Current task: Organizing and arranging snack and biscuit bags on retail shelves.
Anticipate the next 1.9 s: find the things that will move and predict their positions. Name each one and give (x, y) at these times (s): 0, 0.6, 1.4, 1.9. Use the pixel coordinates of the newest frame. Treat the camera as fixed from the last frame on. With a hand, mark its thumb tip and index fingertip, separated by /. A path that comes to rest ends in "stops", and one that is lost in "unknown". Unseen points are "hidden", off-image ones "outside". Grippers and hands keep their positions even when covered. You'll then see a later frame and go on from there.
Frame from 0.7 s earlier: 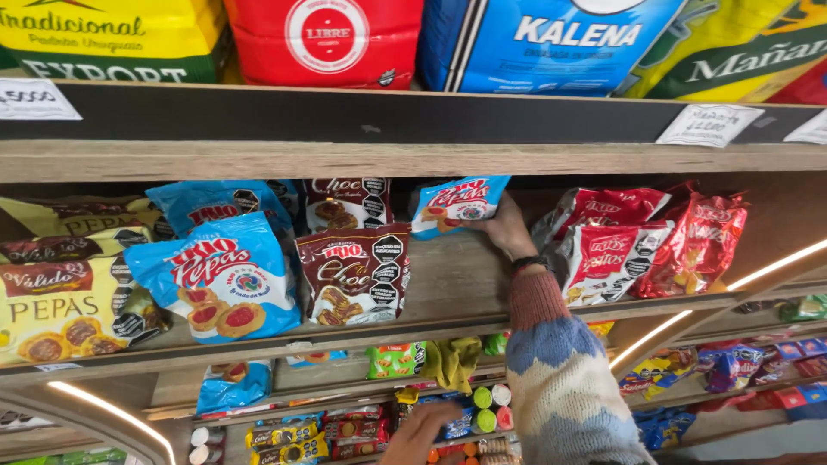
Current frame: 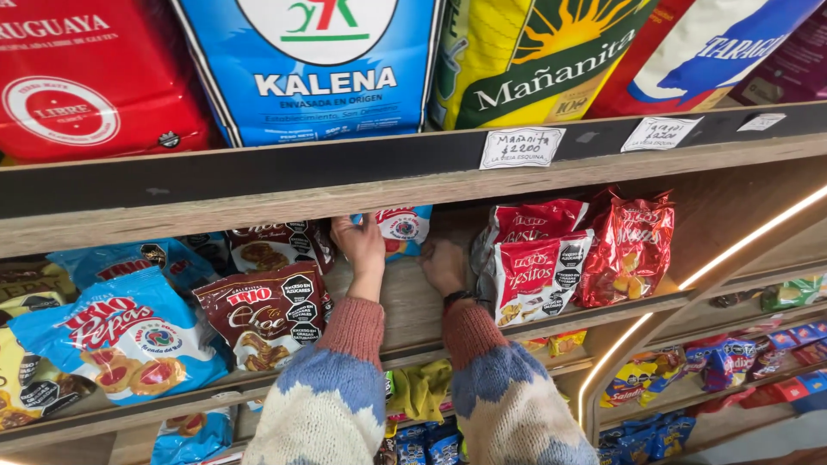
left hand: (369, 219)/(356, 208) (383, 239)/(337, 234) (376, 267)/(338, 242) (302, 445)/(282, 432)
right hand: (420, 261)/(423, 257) (408, 250)/(421, 241) (418, 225)/(429, 232) (462, 386)/(453, 347)

